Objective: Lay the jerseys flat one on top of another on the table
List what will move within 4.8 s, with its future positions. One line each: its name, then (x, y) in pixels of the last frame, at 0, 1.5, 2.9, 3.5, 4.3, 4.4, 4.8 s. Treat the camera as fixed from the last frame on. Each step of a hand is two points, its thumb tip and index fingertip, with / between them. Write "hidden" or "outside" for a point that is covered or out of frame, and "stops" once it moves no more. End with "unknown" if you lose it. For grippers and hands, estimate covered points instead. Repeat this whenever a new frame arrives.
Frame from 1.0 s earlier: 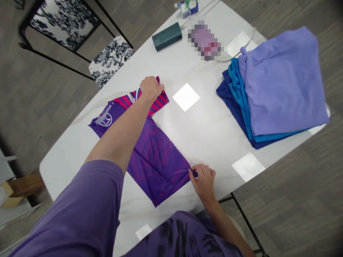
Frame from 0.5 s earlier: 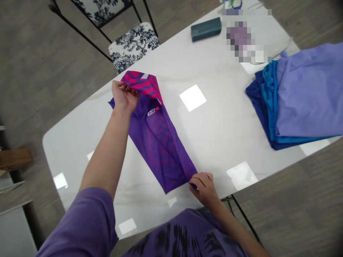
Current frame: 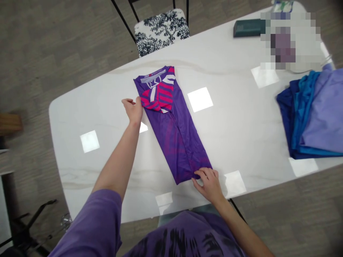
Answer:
dark purple jersey with pink striped sleeve: (171, 128) (174, 128) (175, 227) (163, 144) (169, 140) (167, 147) (236, 248)
left hand: (147, 98)/(142, 102) (183, 86)/(173, 83) outside (120, 134)/(119, 124) (134, 128)/(130, 129) (120, 154)/(116, 149) unknown
right hand: (198, 180)/(196, 173) (194, 170)/(197, 154) unknown

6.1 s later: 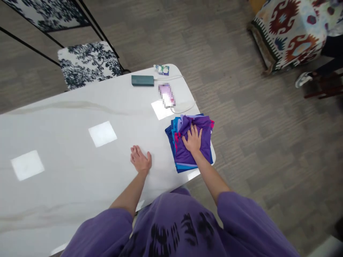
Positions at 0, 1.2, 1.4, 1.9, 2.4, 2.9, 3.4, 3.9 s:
dark purple jersey with pink striped sleeve: (195, 144) (184, 140) stops
left hand: (153, 152)/(142, 146) (136, 143)/(129, 137) (137, 142)/(128, 136) (138, 141)/(128, 135) (137, 140)/(129, 135) (138, 141)/(130, 135) (138, 143)/(131, 138) (139, 148)/(131, 143)
right hand: (187, 136)/(187, 128) (161, 91)/(163, 88) (161, 90)/(163, 87) (161, 89)/(164, 86) (161, 88)/(163, 86) (161, 88)/(165, 86) (163, 89)/(166, 87) unknown

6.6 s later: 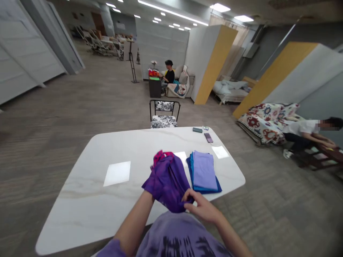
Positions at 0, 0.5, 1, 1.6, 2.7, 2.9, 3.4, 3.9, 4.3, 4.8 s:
dark purple jersey with pink striped sleeve: (168, 182) (168, 181) (199, 174) (205, 181) (90, 186) (81, 184) (114, 193) (137, 187) (137, 184) (115, 197)
right hand: (193, 204)/(188, 200) (198, 166)/(194, 162) unknown

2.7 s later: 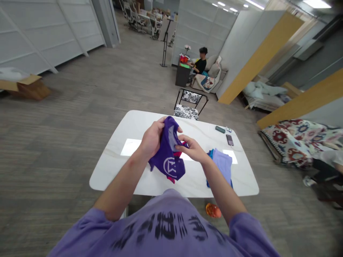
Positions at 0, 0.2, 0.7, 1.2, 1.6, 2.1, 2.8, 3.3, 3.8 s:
dark purple jersey with pink striped sleeve: (168, 152) (163, 147) (176, 154) (180, 153) (180, 148) (165, 147) (147, 150) (144, 150) (142, 155)
left hand: (167, 124)/(175, 125) (168, 126)/(169, 125) (189, 129)/(185, 130) (218, 168)/(208, 152) (188, 155)/(183, 153) (162, 171)/(157, 160) (120, 106)/(110, 104) (132, 124)/(129, 120) (126, 151)/(126, 146)
right hand: (181, 146)/(180, 141) (191, 136)/(188, 135) (238, 150)/(233, 145) (266, 145)/(257, 141) (297, 138)/(280, 139) (282, 148)/(265, 146) (182, 107)/(181, 110) (154, 130)/(156, 127) (148, 153)/(148, 143)

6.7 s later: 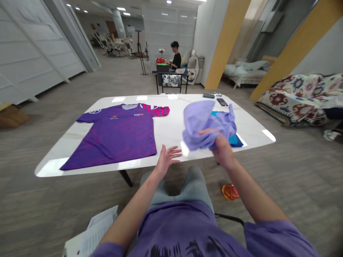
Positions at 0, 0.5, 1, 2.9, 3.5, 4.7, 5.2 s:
lavender jersey with colorful print: (208, 126) (186, 188) (187, 148) (105, 136) (123, 135) (128, 130) (128, 129)
left hand: (171, 154)/(181, 152) (205, 155)/(209, 147) (165, 120)/(171, 118) unknown
right hand: (218, 134)/(206, 132) (234, 181)/(235, 158) (252, 109)/(242, 103) (130, 88)/(133, 90) (146, 103)/(149, 102) (147, 97)/(148, 97) (155, 104)/(157, 103)

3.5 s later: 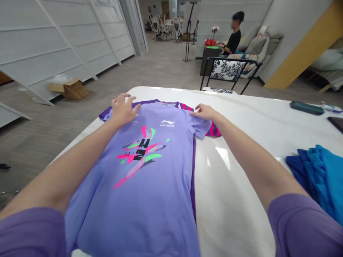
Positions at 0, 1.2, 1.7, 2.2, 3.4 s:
lavender jersey with colorful print: (142, 171) (152, 158) (152, 157) (150, 158) (134, 187)
left hand: (141, 107)/(138, 100) (147, 93)/(144, 90) (147, 109)/(139, 108) (128, 102)/(123, 102) outside/(101, 221)
right hand: (194, 115)/(198, 111) (198, 103)/(200, 102) (208, 116)/(211, 115) (209, 112)/(211, 110) unknown

